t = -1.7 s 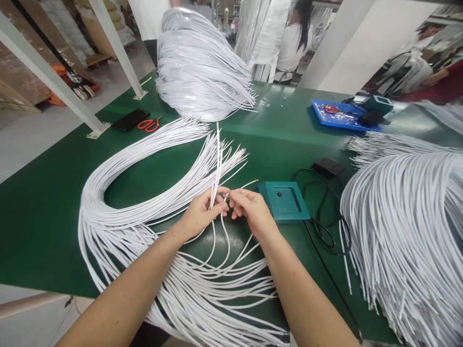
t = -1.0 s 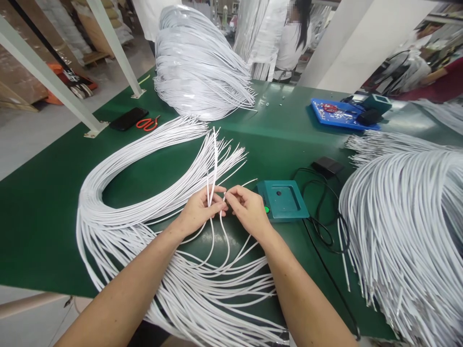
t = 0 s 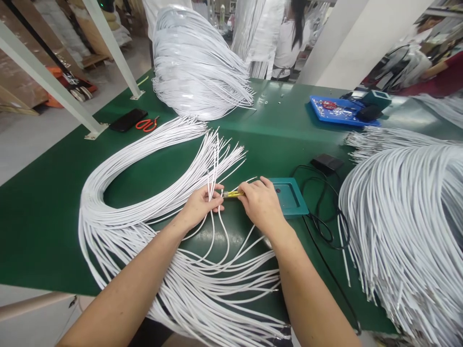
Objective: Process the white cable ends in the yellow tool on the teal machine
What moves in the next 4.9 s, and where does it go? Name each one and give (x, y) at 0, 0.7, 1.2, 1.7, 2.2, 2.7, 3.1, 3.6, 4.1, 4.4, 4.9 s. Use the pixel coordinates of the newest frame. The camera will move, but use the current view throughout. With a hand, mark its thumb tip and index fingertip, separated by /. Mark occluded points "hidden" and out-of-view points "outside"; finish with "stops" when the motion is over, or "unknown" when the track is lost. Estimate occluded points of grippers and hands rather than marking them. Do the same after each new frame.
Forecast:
white cable: (228, 239) (228, 240) (228, 239) (228, 242) (225, 217) (228, 217) hidden hidden hidden hidden hidden
white cable: (214, 237) (214, 238) (214, 237) (213, 237) (213, 222) (215, 222) (214, 217) (214, 219) (219, 233) (228, 242) (227, 242)
left hand: (225, 198)/(222, 188) (225, 200)/(223, 189) (226, 201)/(224, 191) (224, 198)/(221, 190) (225, 199)/(220, 191) (226, 201)/(219, 193) (217, 190)/(220, 186) (188, 169)/(188, 163) (218, 189)/(207, 190) (228, 204)/(214, 199) (226, 200)/(214, 197)
right hand: (242, 194)/(240, 195) (242, 194)/(238, 196) (256, 184)/(260, 169) (216, 212)/(217, 213) (204, 244)/(214, 245) (203, 247)/(212, 245) (207, 237)/(219, 244) (217, 226)/(221, 231) (219, 218)/(225, 226) (223, 194)/(226, 196) (227, 191)/(226, 196)

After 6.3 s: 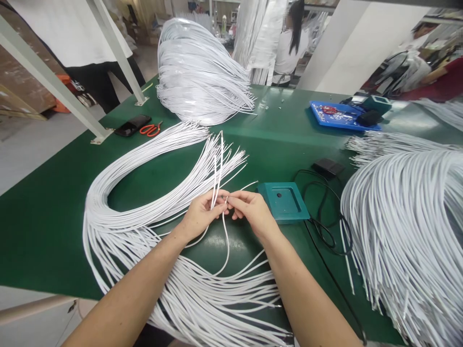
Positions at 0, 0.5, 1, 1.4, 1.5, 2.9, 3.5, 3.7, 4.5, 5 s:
white cable: hidden hidden hidden hidden hidden hidden hidden hidden (208, 226) (214, 237)
left hand: (228, 206)/(228, 195) (222, 204)/(223, 195) (225, 201)/(222, 193) (227, 202)/(225, 191) (227, 202)/(226, 192) (226, 201)/(224, 193) (227, 202)/(225, 196) (225, 201)/(223, 195) (218, 191)/(223, 194) (214, 189)/(217, 189)
right hand: (227, 198)/(226, 200) (228, 202)/(225, 206) (244, 200)/(240, 200) (238, 195)/(233, 193) (234, 195)/(230, 194) (247, 197)/(244, 203) (255, 189)/(261, 174) (256, 189)/(260, 175) (202, 270)/(212, 268) (213, 219)/(218, 228)

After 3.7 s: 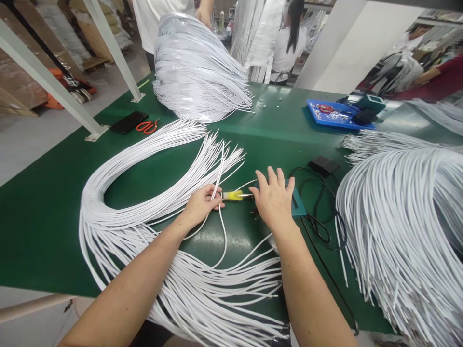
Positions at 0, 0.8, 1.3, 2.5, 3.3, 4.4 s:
white cable: hidden (207, 223) (213, 233) (226, 241) (225, 237) (223, 239)
left hand: (223, 198)/(221, 192) (217, 188)/(221, 191) (213, 186)/(215, 186) (231, 208)/(221, 207) (227, 202)/(218, 200) (225, 199)/(222, 190)
right hand: (254, 186)/(258, 172) (201, 266)/(211, 264) (212, 216)/(216, 225) (229, 186)/(230, 200) (231, 186)/(226, 194) (241, 194)/(239, 197)

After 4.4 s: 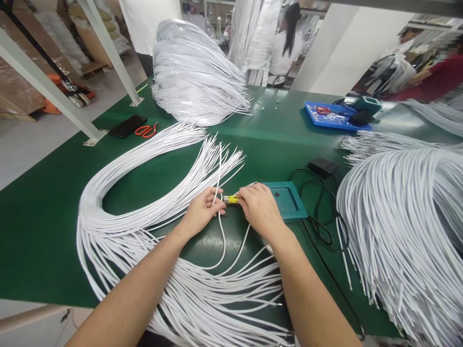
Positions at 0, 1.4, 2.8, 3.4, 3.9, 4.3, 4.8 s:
left hand: (225, 203)/(222, 193) (224, 202)/(220, 196) (232, 220)/(231, 214) (228, 207)/(226, 206) (230, 211)/(231, 211) (227, 207)/(226, 202) (226, 207)/(226, 194)
right hand: (242, 198)/(240, 200) (211, 223)/(214, 224) (225, 197)/(230, 201) (229, 195)/(228, 200) (231, 191)/(228, 202) (230, 192)/(226, 198) (228, 197)/(226, 205)

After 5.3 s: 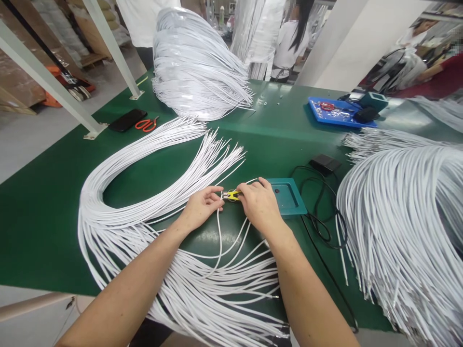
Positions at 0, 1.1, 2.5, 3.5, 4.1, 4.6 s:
left hand: (226, 202)/(224, 190) (225, 199)/(225, 189) (225, 201)/(224, 184) (227, 202)/(226, 182) (226, 203)/(225, 180) (225, 201)/(229, 187)
right hand: (242, 195)/(239, 194) (227, 192)/(226, 191) (233, 192)/(229, 190) (232, 194)/(226, 193) (236, 187)/(229, 187) (231, 195)/(227, 197)

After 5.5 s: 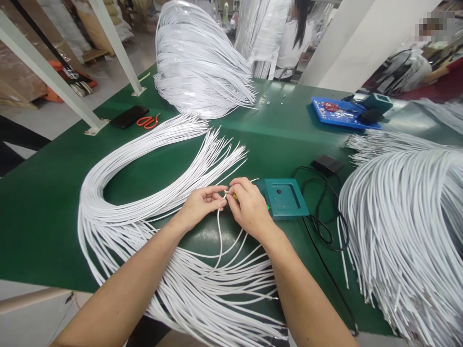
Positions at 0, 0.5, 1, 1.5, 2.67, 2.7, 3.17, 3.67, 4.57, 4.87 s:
white cable: (221, 239) (222, 239) (222, 239) (222, 238) (219, 226) (220, 228) (226, 256) hidden hidden hidden
bunch of white cables: (180, 189) (180, 189) (180, 189) (180, 189) (180, 189) (180, 189) (180, 189) (180, 189) (189, 187) (190, 182)
left hand: (227, 201)/(228, 188) (227, 205)/(231, 189) (225, 199)/(226, 187) (224, 201)/(224, 188) (225, 207)/(224, 197) (225, 207)/(225, 198) (228, 235)/(228, 231) (200, 240)/(202, 206) (192, 208)/(195, 184) (189, 198)/(192, 189)
right hand: (231, 195)/(229, 198) (231, 194)/(230, 199) (246, 195)/(241, 198) (248, 193)/(243, 198) (201, 271)/(208, 266) (198, 278)/(206, 275) (207, 307)/(206, 310) (191, 330)/(199, 307) outside/(186, 316) (180, 346)/(187, 312)

